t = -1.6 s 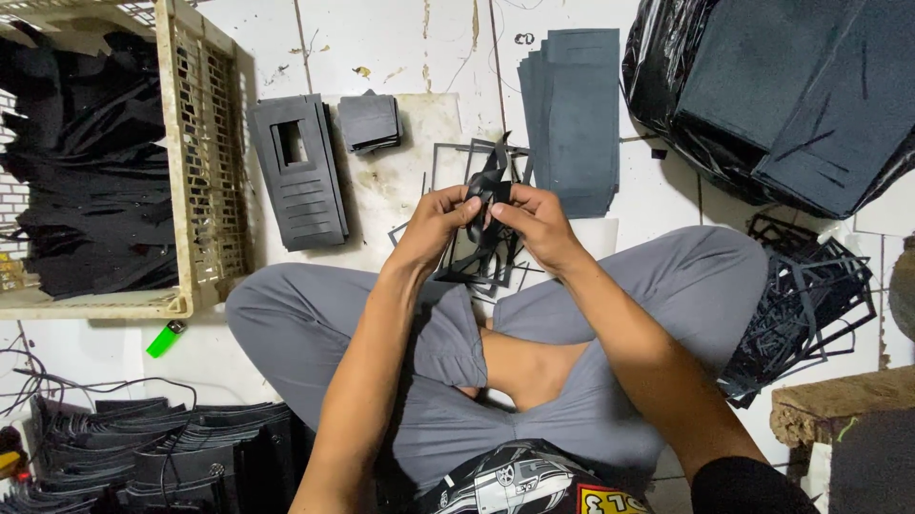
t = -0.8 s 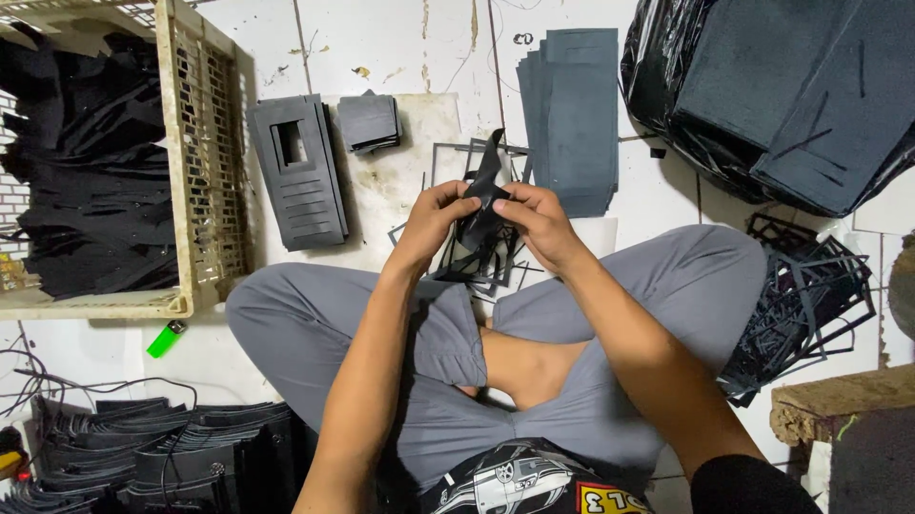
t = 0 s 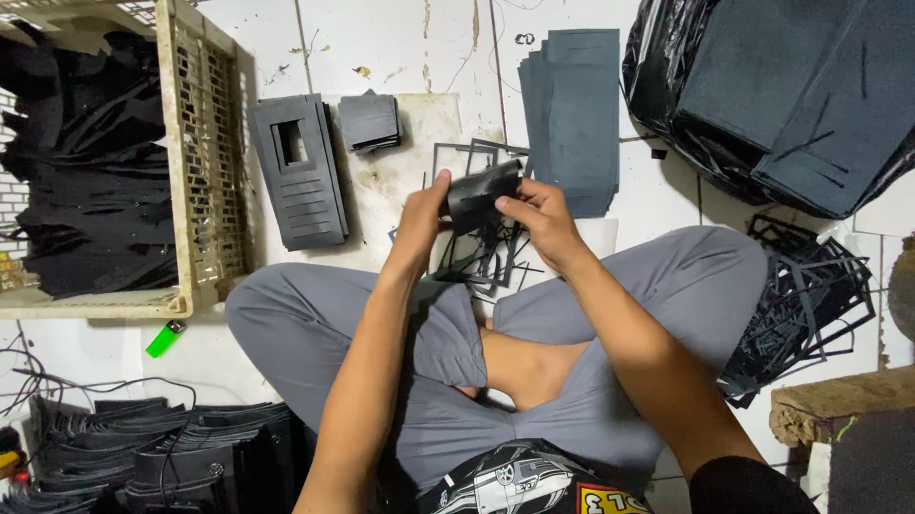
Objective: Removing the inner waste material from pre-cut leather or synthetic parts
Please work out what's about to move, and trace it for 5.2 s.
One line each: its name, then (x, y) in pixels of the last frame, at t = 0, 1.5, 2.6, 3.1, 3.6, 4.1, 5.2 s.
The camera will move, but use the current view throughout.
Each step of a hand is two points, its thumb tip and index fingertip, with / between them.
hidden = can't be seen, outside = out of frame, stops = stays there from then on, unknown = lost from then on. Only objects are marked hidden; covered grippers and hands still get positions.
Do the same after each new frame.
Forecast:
black slotted leather panel with window: (480, 196) (480, 176) (479, 174) (481, 172) (479, 173) (468, 169) (470, 173)
left hand: (449, 171)/(467, 196) (484, 201)/(481, 205) (461, 189)/(472, 177) (470, 195)/(476, 178) (460, 190)/(465, 180) (449, 182)/(453, 173) (466, 193)/(474, 183)
right hand: (492, 197)/(493, 195) (491, 192)/(491, 192) (511, 183)/(520, 199) (488, 194)/(488, 191) (520, 171)/(517, 166) (491, 187)/(514, 198) (481, 194)/(480, 196)

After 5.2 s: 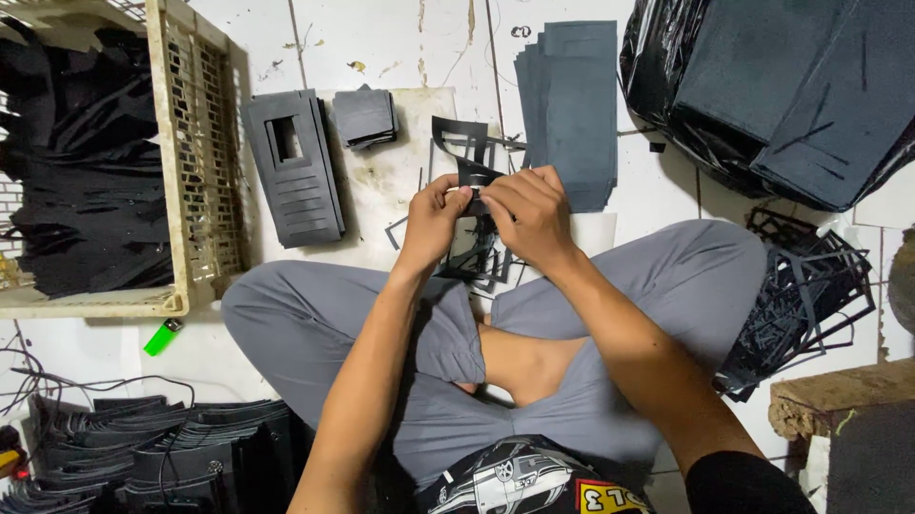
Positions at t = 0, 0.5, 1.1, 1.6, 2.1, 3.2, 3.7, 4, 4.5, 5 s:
black slotted leather panel with window: (470, 171) (472, 173) (470, 219) (303, 191) (293, 167) stops
bunch of pre-cut leather sheets: hidden hidden hidden hidden hidden (567, 129) (567, 130) (555, 137) (535, 147) (528, 152)
left hand: (466, 192)/(474, 182) (449, 192)/(460, 186) (422, 250)/(420, 248) (249, 256)/(244, 246) (261, 246)/(245, 229) (535, 197)/(543, 174) (535, 193)/(538, 167) (534, 188)/(530, 162) (522, 184)/(497, 148) (505, 171)/(507, 154)
right hand: (482, 193)/(480, 195) (541, 168)/(513, 202) (509, 152)/(507, 163) (299, 125)/(296, 128) (418, 165)/(415, 156) (592, 171)/(595, 167) (592, 168)/(596, 164) (582, 169)/(583, 163) (565, 175)/(570, 167) (582, 159)/(577, 162)

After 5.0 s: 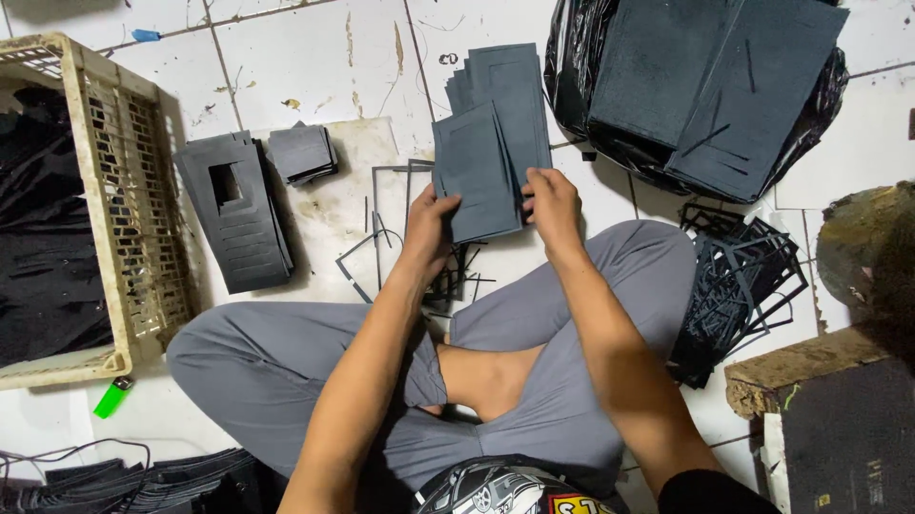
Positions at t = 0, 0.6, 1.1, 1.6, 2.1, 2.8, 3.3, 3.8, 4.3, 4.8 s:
bunch of pre-cut leather sheets: (478, 173) (461, 180) (439, 190) (451, 221) (430, 239) (441, 230) (442, 234) (439, 238) (440, 248) (440, 251)
left hand: (457, 194)/(457, 177) (438, 186)/(437, 163) (412, 192)/(409, 171) (418, 231)/(388, 197) (413, 215)/(413, 197) (420, 211)/(424, 206) (408, 207)/(416, 199) (415, 208)/(422, 203) (409, 216)/(412, 213) (411, 216)/(412, 214)
right hand: (530, 175)/(527, 177) (511, 176)/(505, 189) (494, 202)/(488, 214) (451, 214)/(469, 230) (446, 231)/(448, 232) (447, 217)/(449, 181) (447, 218)/(452, 206) (443, 221)/(450, 221) (454, 213)/(454, 213) (461, 208)/(460, 211)

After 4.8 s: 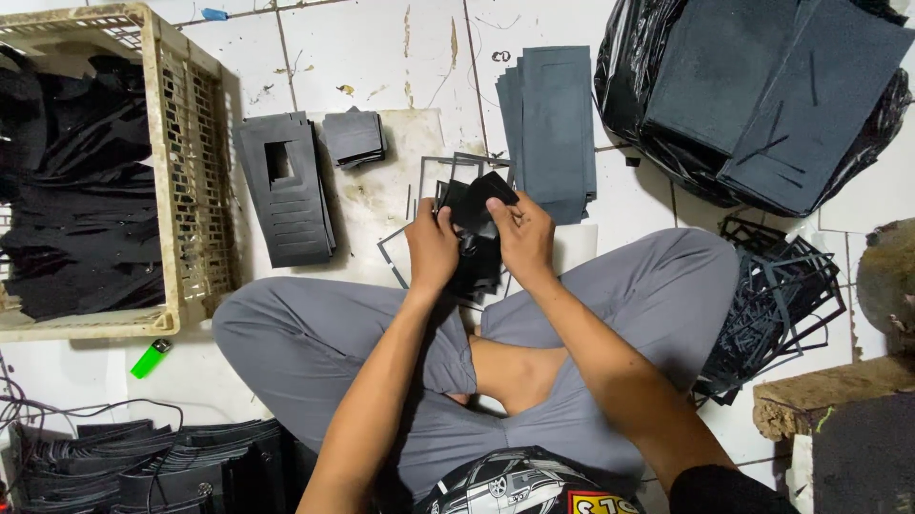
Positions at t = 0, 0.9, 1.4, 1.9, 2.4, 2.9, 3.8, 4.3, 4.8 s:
bunch of pre-cut leather sheets: (470, 247) (475, 242) (471, 252) (471, 252) (471, 252) (471, 252) (458, 225) (472, 223) (470, 258)
small black rectangular cutouts: (486, 198) (524, 171) (469, 211) (474, 216) (462, 205) (457, 200) (350, 133) stops
left hand: (444, 210)/(445, 209) (473, 225)/(456, 217) (459, 213)/(453, 237) (461, 218)/(457, 214) (444, 210)/(447, 206) (428, 205)/(429, 203) (334, 172)/(331, 162) (448, 224)/(437, 213) (440, 206)/(440, 211)
right hand: (496, 205)/(494, 209) (536, 171)/(538, 166) (479, 211)/(478, 178) (483, 204)/(476, 180) (479, 214)/(477, 175) (471, 205)/(471, 181) (473, 180)/(475, 171) (491, 224)/(494, 209) (481, 249)/(469, 233)

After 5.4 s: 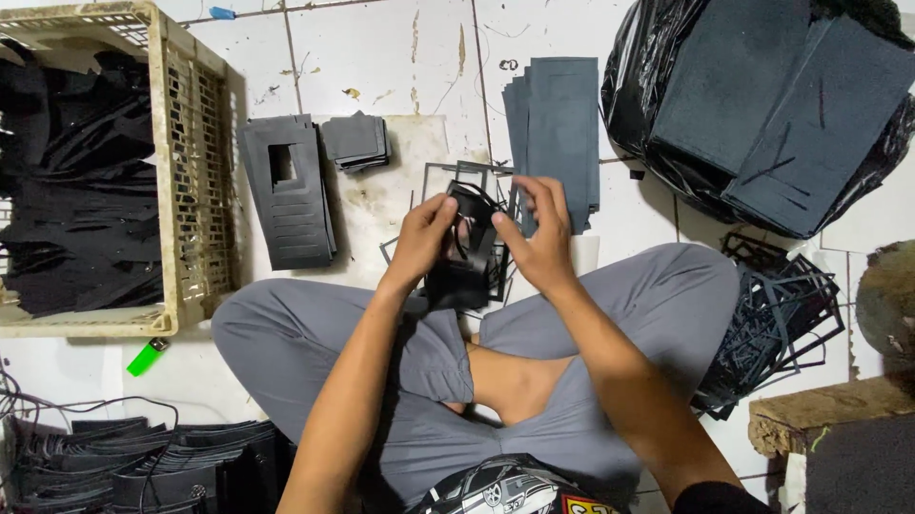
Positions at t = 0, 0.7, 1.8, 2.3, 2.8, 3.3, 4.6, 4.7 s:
bunch of pre-cut leather sheets: (466, 248) (475, 255) (475, 266) (475, 264) (471, 252) (459, 251) (478, 216) (454, 205)
thin black border trim strips: hidden hidden (479, 225) (489, 211) (495, 191) (496, 199) (479, 168) (482, 174)
left hand: (451, 202)/(463, 214) (474, 210)/(473, 213) (482, 235)/(483, 236) (485, 230)/(490, 232) (473, 212)/(467, 208) (463, 214)/(457, 214) (467, 209)/(466, 215) (443, 187)/(447, 193)
right hand: (492, 217)/(513, 180) (492, 219)/(480, 213) (485, 221)/(485, 231) (502, 198)/(495, 214) (500, 205)/(497, 201) (511, 200)/(510, 193) (514, 198)/(505, 184) (483, 222)/(482, 213)

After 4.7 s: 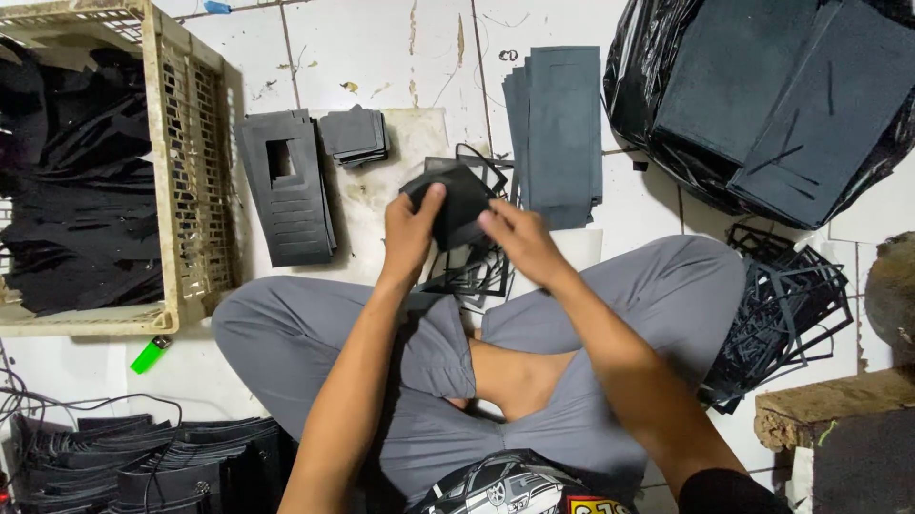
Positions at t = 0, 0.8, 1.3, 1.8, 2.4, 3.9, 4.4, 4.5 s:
bunch of pre-cut leather sheets: (455, 203) (441, 201) (438, 199) (446, 189) (419, 181) (473, 214) (479, 213) (493, 197)
thin black border trim strips: (483, 171) (482, 181) (477, 203) (478, 225) (459, 260) (468, 285) stops
left hand: (443, 185)/(447, 191) (449, 193)/(429, 186) (458, 203)/(436, 194) (465, 195)/(441, 182) (441, 189)/(419, 179) (472, 205)/(463, 186) (472, 206)/(447, 164) (488, 198)/(463, 153)
right hand: (484, 220)/(483, 210) (483, 224)/(477, 198) (482, 218)/(476, 221) (484, 230)/(496, 184) (474, 273)/(483, 264) (479, 220)/(474, 206) (497, 207)/(506, 169) (512, 194)/(523, 155)

